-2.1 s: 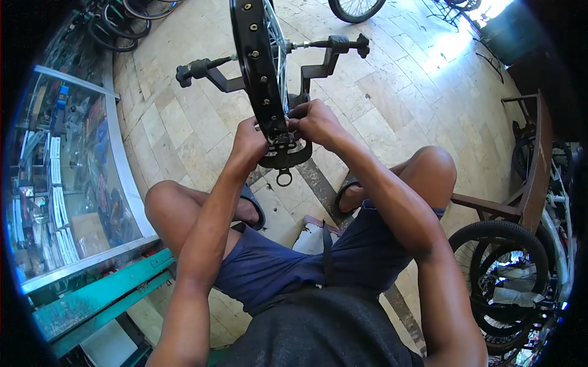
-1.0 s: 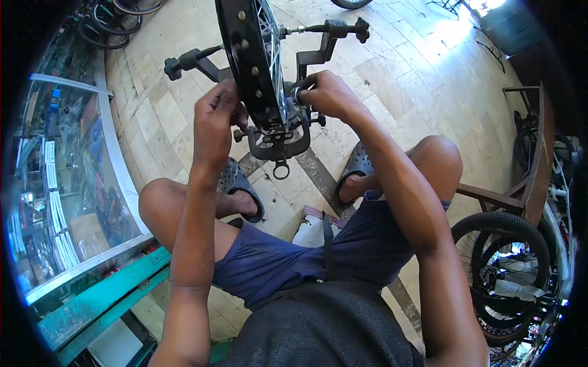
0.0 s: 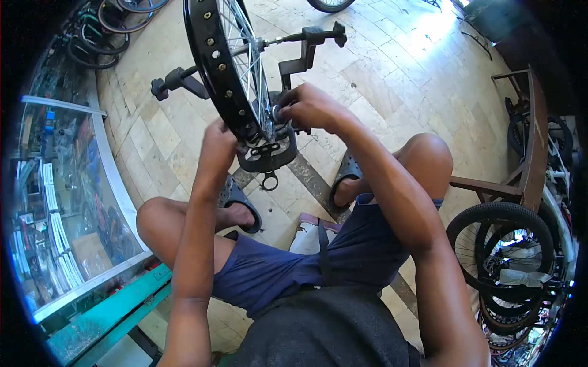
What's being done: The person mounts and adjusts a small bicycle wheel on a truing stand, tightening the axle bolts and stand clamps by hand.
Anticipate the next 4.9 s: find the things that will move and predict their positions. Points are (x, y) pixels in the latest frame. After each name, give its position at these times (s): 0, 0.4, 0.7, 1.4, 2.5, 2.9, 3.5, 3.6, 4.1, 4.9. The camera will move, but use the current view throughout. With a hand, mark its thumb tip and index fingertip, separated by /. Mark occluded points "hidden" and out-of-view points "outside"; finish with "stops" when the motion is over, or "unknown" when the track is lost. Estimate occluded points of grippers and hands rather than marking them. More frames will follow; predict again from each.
round silver spoke wrench: (277, 113) (265, 124) (277, 113) (266, 122) (265, 126) (267, 125) (267, 131) (268, 130) (265, 122) (264, 124)
left hand: (243, 120)/(251, 120) (257, 128)/(259, 133) (258, 125)/(258, 122) (258, 133)/(257, 129) (260, 130)/(255, 123) (261, 131)/(256, 117) (254, 133)/(256, 126) (254, 133)/(257, 127) (256, 136)/(254, 127) (265, 128)/(263, 128)
right hand: (283, 116)/(281, 114) (268, 126)/(273, 128) (280, 118)/(283, 122) (265, 122)/(268, 115) (263, 127)/(269, 122) (266, 126)/(271, 120) (266, 124)/(263, 116) (267, 124)/(264, 115) (266, 123)/(269, 115) (266, 125)/(270, 118)

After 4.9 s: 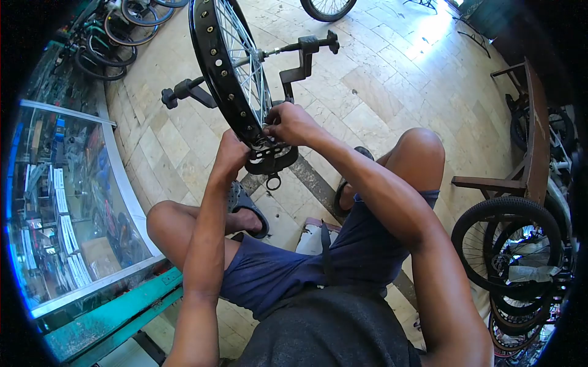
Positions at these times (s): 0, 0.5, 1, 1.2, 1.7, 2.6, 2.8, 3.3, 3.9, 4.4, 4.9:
round silver spoke wrench: (267, 129) (273, 115) (269, 130) (268, 133) hidden hidden hidden hidden (276, 116) (267, 128) hidden
left hand: (267, 131)/(265, 132) (251, 133)/(254, 129) (262, 131)/(258, 134) (265, 131)/(259, 135) (268, 128)/(268, 130) (266, 129)/(260, 126) (265, 131)/(261, 126) (265, 128)/(264, 130) (260, 135)/(259, 121) (262, 137)/(258, 134) (258, 136)/(259, 127)
right hand: (269, 129)/(272, 123) (277, 115)/(281, 106) (265, 130)/(269, 128) (264, 130)/(268, 126) (264, 129)/(273, 127) (266, 129)/(271, 127) (267, 130)/(270, 127) (265, 130)/(271, 127) (278, 114)/(279, 109) (269, 131)/(269, 125) (264, 126)/(269, 121)

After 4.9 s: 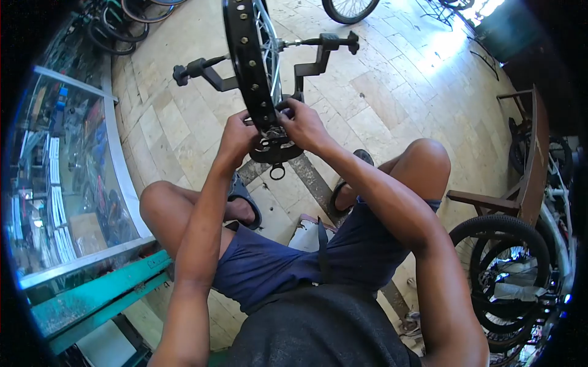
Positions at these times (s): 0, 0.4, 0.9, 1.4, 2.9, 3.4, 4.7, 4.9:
black-rimmed spoked bicycle wheel: (254, 59) (261, 59) (267, 56) (266, 58) (269, 56) (271, 57) (271, 59) (264, 58)

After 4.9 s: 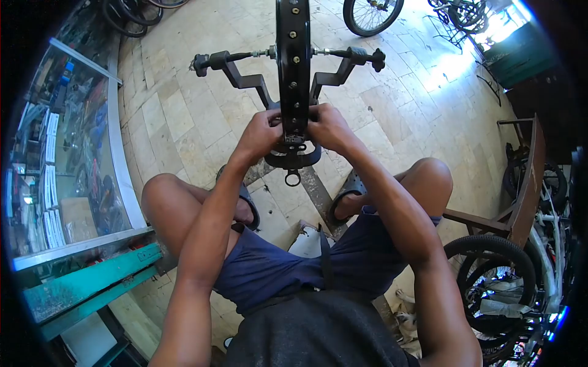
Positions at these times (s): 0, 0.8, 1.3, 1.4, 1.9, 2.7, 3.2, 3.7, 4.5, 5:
black-rimmed spoked bicycle wheel: (294, 62) (282, 54) (297, 54) (298, 54) (289, 55) (288, 53) (285, 52) (282, 50) (282, 49) (289, 48)
right hand: (301, 120)/(298, 116) (296, 124)/(300, 124) (292, 124)/(291, 118) (292, 125)/(290, 120) (299, 126)/(299, 127) (299, 122)/(296, 121) (301, 125)/(298, 126) (301, 125)/(298, 125) (299, 123)/(303, 124) (316, 98)/(319, 110)

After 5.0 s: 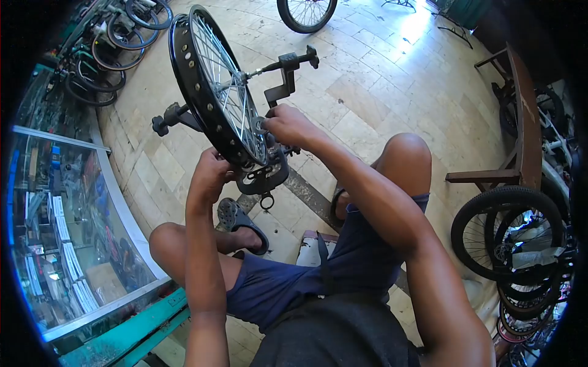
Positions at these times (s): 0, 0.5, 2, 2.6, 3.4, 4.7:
black-rimmed spoked bicycle wheel: (217, 87) (212, 88) (232, 92) stops
round silver spoke wrench: (261, 125) (260, 153) hidden hidden hidden hidden
left hand: (238, 154)/(241, 149) (251, 158)/(246, 149) (247, 155)/(249, 146) (249, 150)/(245, 148) (255, 152)/(249, 150) (253, 152)/(247, 149)
right hand: (263, 120)/(272, 129) (269, 147)/(268, 145) (255, 146)/(255, 136) (255, 149)/(255, 144) (260, 153)/(266, 150) (259, 149)/(259, 146)

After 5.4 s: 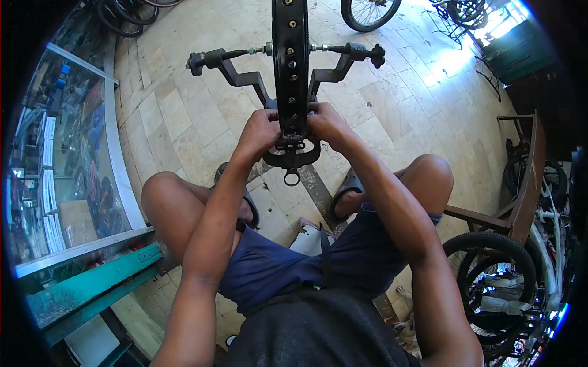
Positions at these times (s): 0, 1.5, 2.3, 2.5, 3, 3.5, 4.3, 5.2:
black-rimmed spoked bicycle wheel: (291, 61) (290, 60) (278, 47) (275, 46) (279, 44) (278, 46) (285, 55) (291, 51)
round silver spoke wrench: hidden hidden (310, 116) (311, 120) (297, 124) (294, 122) hidden hidden
right hand: (296, 119)/(296, 119) (296, 125)/(299, 121) (317, 112)/(318, 119) (320, 118)/(315, 118) (301, 123)/(298, 115) (295, 125)/(295, 119) (297, 121)/(297, 116) (294, 124)/(298, 116)

